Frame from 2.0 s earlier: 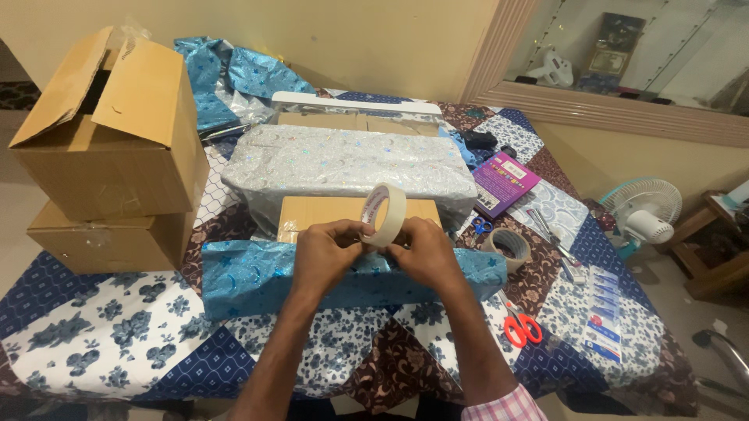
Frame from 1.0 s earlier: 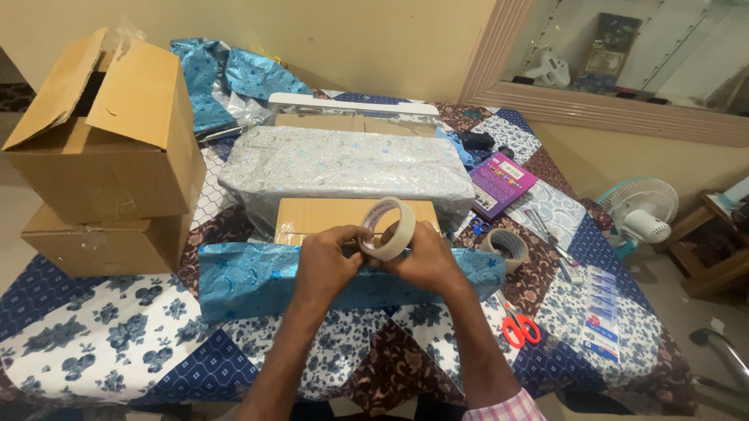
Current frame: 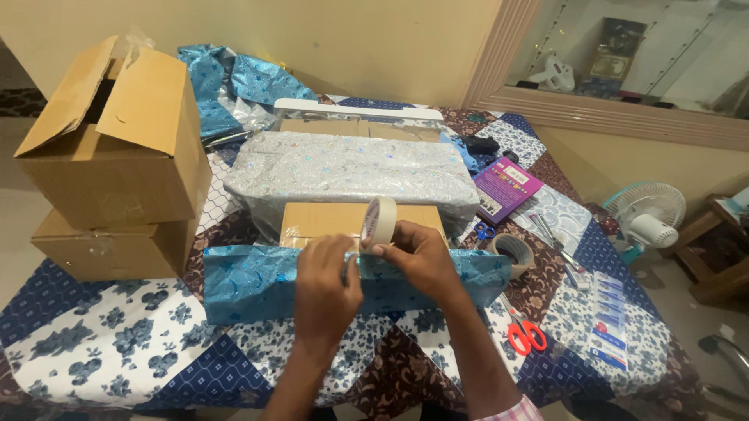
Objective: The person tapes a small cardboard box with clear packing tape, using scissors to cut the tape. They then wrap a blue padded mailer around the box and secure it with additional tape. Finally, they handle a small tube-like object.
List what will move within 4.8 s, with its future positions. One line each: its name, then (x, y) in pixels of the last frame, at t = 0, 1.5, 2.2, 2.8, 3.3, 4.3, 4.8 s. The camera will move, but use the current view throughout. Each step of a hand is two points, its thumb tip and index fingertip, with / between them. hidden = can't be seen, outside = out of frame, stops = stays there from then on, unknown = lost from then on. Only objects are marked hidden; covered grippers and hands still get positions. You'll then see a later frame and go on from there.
clear tape roll: (379, 222) (378, 211) (370, 213) (372, 215) (371, 212) (368, 210) (361, 209)
orange-handled scissors: (521, 327) (521, 327) (521, 327) (521, 327) (517, 330) (519, 326) (570, 310)
left hand: (354, 261)/(350, 239) (380, 290)/(378, 270) (381, 285)/(366, 255) (359, 247)/(362, 233) (368, 241)/(363, 233) (365, 237)/(357, 226) (360, 236)/(357, 222)
right hand: (377, 251)/(374, 238) (375, 235)/(375, 223) (367, 241)/(364, 233) (436, 242)/(434, 234) (526, 329)/(537, 327) (523, 342)/(538, 340) (575, 330)/(579, 322)

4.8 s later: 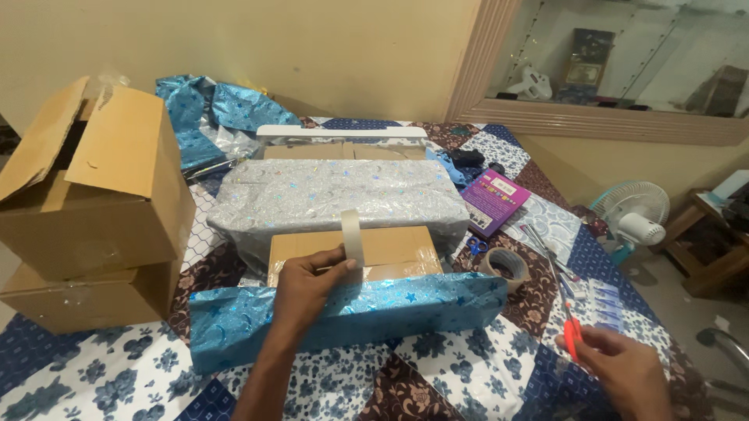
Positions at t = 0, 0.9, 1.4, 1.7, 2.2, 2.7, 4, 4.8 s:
clear tape roll: (351, 237) (356, 240) (358, 239) (358, 239) (357, 239) (355, 237) (330, 241) (338, 233)
orange-handled scissors: (570, 324) (417, 287) (403, 278) (403, 277) (395, 275) (393, 276) (524, 280) (529, 301)
left hand: (352, 265)/(348, 250) (355, 269)/(353, 254) (354, 271)/(350, 255) (353, 270)/(349, 256) (354, 269)/(350, 253) (352, 268)/(349, 253) (325, 247)/(326, 239) (326, 257)/(332, 242)
right hand: (577, 344)/(580, 335) (435, 307)/(439, 288) (423, 290)/(422, 276) (426, 286)/(423, 274) (409, 285)/(415, 269) (405, 294)/(414, 270) (528, 288)/(532, 279) (510, 294)/(512, 288)

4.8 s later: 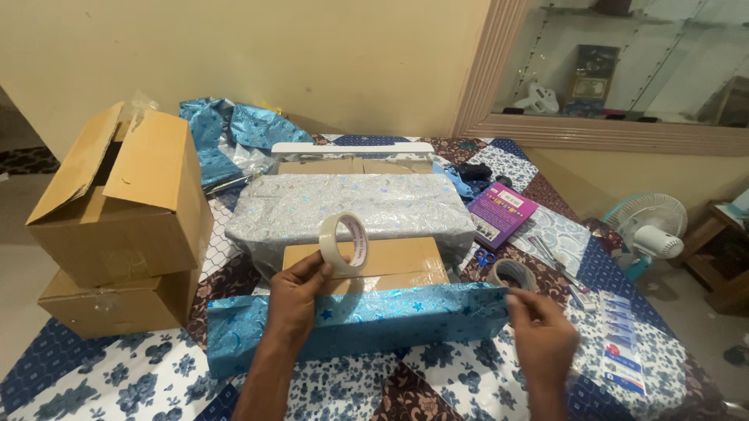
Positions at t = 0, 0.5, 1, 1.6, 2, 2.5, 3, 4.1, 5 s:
clear tape roll: (343, 242) (345, 244) (343, 245) (331, 247) (330, 256) (331, 256) (335, 256) (335, 256) (348, 255)
orange-handled scissors: (532, 307) (536, 323) stops
left hand: (331, 265)/(337, 251) (332, 270)/(336, 253) (334, 271)/(334, 253) (326, 261)/(325, 247) (316, 255)/(318, 251) (319, 258)/(321, 252) (328, 263)/(326, 251) (334, 268)/(330, 253) (349, 271)/(347, 256)
right hand: (513, 301)/(515, 295) (358, 284)/(363, 273) (363, 276)/(363, 272) (359, 279)/(358, 278) (361, 283)/(360, 284) (345, 281)/(345, 287) (354, 278)/(351, 283) (354, 279)/(349, 285) (374, 286)/(367, 295)

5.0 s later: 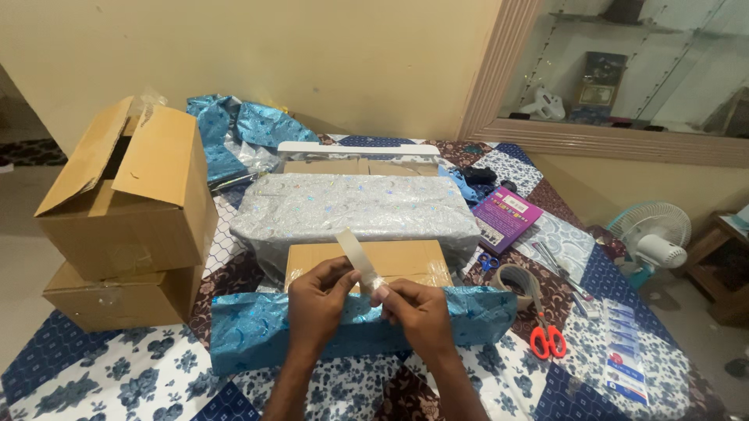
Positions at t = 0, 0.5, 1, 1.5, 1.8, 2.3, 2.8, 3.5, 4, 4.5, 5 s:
clear tape roll: (357, 257) (366, 255) (373, 259) (372, 259) (373, 259) (372, 261) (377, 248) (393, 243) stops
left hand: (357, 273)/(355, 258) (361, 295)/(385, 258) (375, 293)/(369, 233) (373, 292)/(346, 230) (375, 292)/(346, 232) (363, 296)/(355, 233) (370, 280)/(378, 272) (388, 282)/(391, 272) (415, 294)/(400, 264) (412, 305)/(400, 271) (409, 296)/(403, 257)
right hand: (382, 289)/(374, 297) (387, 294)/(379, 299) (393, 295)/(386, 306) (400, 300)/(391, 310) (403, 302)/(394, 310) (410, 303)/(401, 311) (414, 318)/(403, 325) (417, 312)/(411, 321) (413, 313)/(407, 323) (412, 318)/(411, 332) (457, 339)/(446, 342)

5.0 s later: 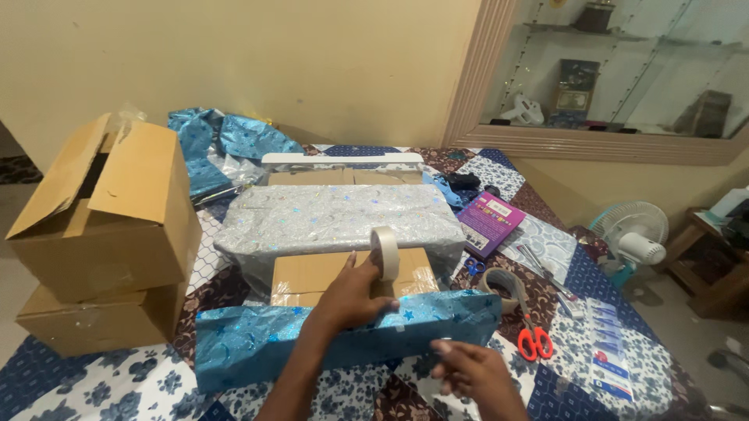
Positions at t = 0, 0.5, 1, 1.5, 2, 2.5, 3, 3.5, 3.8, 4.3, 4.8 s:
orange-handled scissors: (531, 332) (532, 333) (530, 322) (463, 314) (452, 301) (443, 296) (432, 292) (449, 299) (519, 310) (516, 354) (524, 361)
left hand: (397, 306)/(390, 267) (398, 306)/(388, 277) (389, 305)/(387, 279) (390, 305)/(388, 279) (390, 303)/(388, 277) (389, 306)/(389, 276) (387, 308)/(386, 282) (388, 305)/(385, 271) (384, 294)/(379, 270) (396, 291)/(382, 269) (378, 276)/(388, 260)
right hand: (447, 348)/(436, 351) (533, 348)/(546, 341) (536, 334)/(541, 329) (483, 326)/(481, 312) (474, 309)/(474, 304) (461, 303)/(461, 297) (445, 300)/(446, 296) (463, 311)/(460, 306) (522, 320)/(519, 312) (523, 362)/(534, 355) (515, 334)/(515, 325)

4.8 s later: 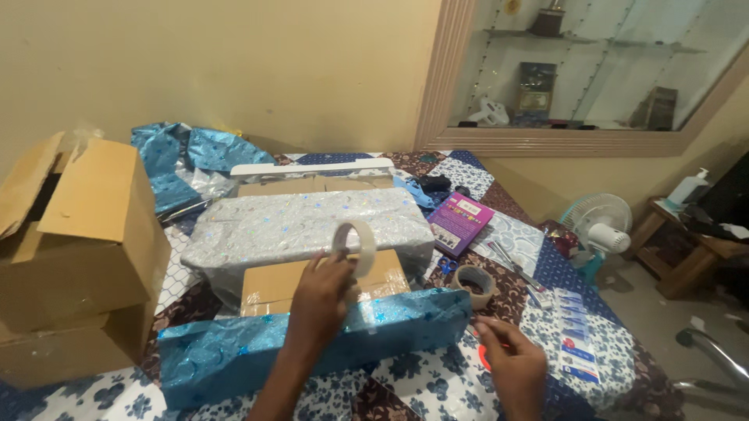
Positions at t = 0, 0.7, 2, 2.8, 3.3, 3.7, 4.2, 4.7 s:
clear tape roll: (353, 247) (497, 318) (502, 326) stops
slim metal stapler: (513, 264) (513, 264) (513, 264) (524, 258) (494, 322) (398, 356) (372, 358) (330, 367)
left hand: (345, 283)/(354, 266) (461, 387)/(479, 362) (437, 379)/(449, 346) (431, 379)/(440, 353) (402, 356)/(405, 339) (401, 371)/(393, 319) (372, 352)/(396, 332) (318, 350)/(326, 329)
right hand: (482, 329)/(482, 320) (506, 332)/(514, 308) (514, 306)/(520, 291) (529, 264)/(532, 267) (503, 330)/(490, 323) (427, 353)/(417, 343) (416, 344)/(409, 316) (377, 405)/(367, 390)

